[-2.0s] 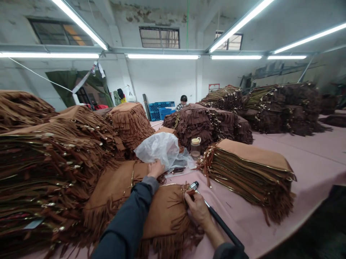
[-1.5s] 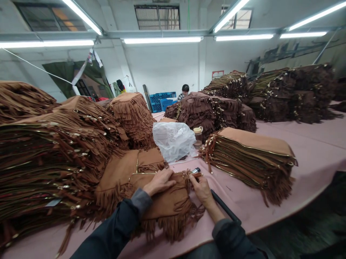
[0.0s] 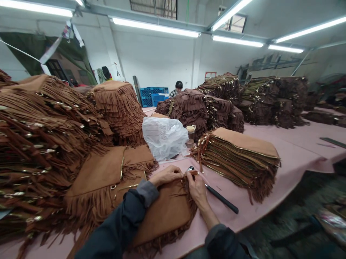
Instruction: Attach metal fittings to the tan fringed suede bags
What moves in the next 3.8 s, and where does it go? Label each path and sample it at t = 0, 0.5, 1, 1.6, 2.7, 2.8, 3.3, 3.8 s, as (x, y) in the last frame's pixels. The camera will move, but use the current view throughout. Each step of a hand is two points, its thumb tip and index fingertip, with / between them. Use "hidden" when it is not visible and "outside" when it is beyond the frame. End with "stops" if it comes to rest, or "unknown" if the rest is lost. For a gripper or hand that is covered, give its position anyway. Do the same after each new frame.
black-handled mallet: (213, 191) (213, 191) (213, 191) (213, 191) (207, 188) (208, 188) (200, 190) (207, 187)
brown pull strap with metal tip: (194, 173) (196, 171) (195, 172) (184, 170) (176, 173) (177, 173) (177, 174) hidden
left hand: (184, 176)/(180, 180) (181, 176)/(183, 174) (182, 177)/(183, 175) (182, 175)/(185, 174) (177, 176)/(177, 175) stops
right hand: (189, 172)/(187, 174) (190, 169)/(188, 170) (188, 171)/(186, 172) (190, 176)/(185, 173) (197, 175)/(197, 172) (200, 179)/(200, 177) (191, 180)/(187, 177) (199, 178)/(196, 174)

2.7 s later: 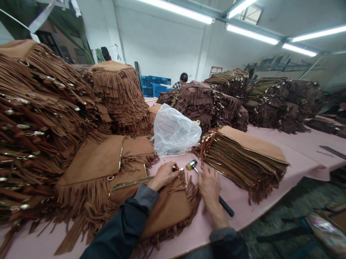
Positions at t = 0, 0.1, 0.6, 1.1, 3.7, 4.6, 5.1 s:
tan fringed suede bag: (170, 206) (171, 206) (170, 207) (170, 205) (246, 142) (253, 145) (253, 145)
black-handled mallet: (210, 187) (210, 187) (203, 189) (210, 186) (206, 185) stops
white plastic bag: (175, 132) (175, 132) (175, 132) (175, 132) (175, 132) (175, 132) (158, 127)
left hand: (178, 172)/(178, 171) (178, 172)/(178, 171) (178, 171)/(177, 171) (177, 170)/(176, 171) (158, 143)/(156, 141) (164, 154)/(165, 156) (158, 148)/(159, 147)
right hand: (200, 173)/(199, 169) (202, 177)/(202, 174) (194, 178)/(189, 174) (201, 176)/(198, 171) (265, 159)/(257, 155) (241, 185)/(237, 177) (185, 187)/(180, 186)

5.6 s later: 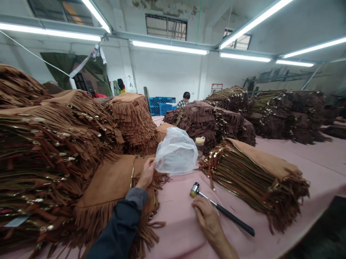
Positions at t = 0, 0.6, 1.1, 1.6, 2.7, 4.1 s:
tan fringed suede bag: (108, 186) (108, 186) (108, 186) (108, 186) (108, 186) (146, 232)
white plastic bag: (176, 153) (175, 147) (182, 148) (186, 150) stops
brown pull strap with metal tip: hidden hidden hidden (177, 172) (179, 194) (178, 204)
left hand: (157, 162)/(156, 161) (158, 155)/(158, 155) (170, 168)/(171, 165) (170, 166)/(173, 164) (174, 193)/(174, 199) (157, 177)/(153, 177)
right hand: (197, 207)/(192, 206) (188, 181)/(184, 179) (172, 172)/(171, 171) (180, 171)/(179, 174) (176, 200)/(178, 190) (173, 207)/(171, 210)

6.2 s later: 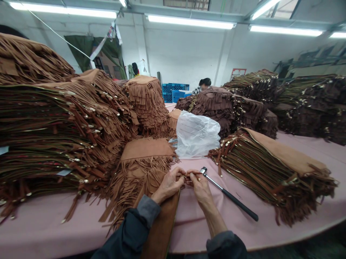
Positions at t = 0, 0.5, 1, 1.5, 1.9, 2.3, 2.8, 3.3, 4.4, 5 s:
tan fringed suede bag: (161, 219) (161, 218) (162, 218) (161, 219) (159, 221) (162, 223) (162, 221) (167, 222) (169, 228) (169, 224)
black-handled mallet: (225, 192) (225, 192) (225, 192) (225, 192) (225, 192) (225, 192) (225, 192) (225, 192) (221, 199) (222, 192)
brown pull strap with metal tip: (192, 173) (182, 184) (183, 183) (181, 188) (181, 193) (191, 194) (187, 193) (191, 180) stops
left hand: (184, 179)/(186, 176) (180, 174)/(184, 174) (185, 184)/(186, 175) (184, 184)/(186, 176) (184, 186)/(190, 180) (189, 187)/(190, 181) (188, 186)/(190, 181) (190, 183)/(191, 180) stops
right hand: (191, 173)/(188, 172) (184, 181)/(179, 176) (188, 178)/(186, 172) (189, 180)/(185, 177) (190, 184)/(189, 186) (193, 183)/(191, 183) (192, 179)/(192, 180) (196, 177)/(195, 178) (209, 187)/(209, 190) (213, 183)/(209, 178)

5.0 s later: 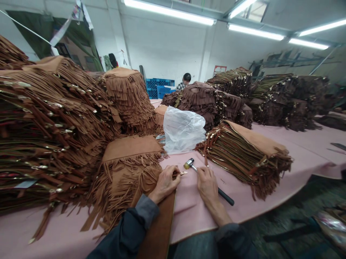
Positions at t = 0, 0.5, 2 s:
tan fringed suede bag: (160, 219) (165, 212) hidden
brown pull strap with metal tip: (181, 174) (175, 164) hidden
left hand: (179, 177)/(179, 175) (177, 165)/(176, 164) (166, 169)/(167, 167)
right hand: (200, 174)/(197, 170) (167, 208)/(166, 188) unknown

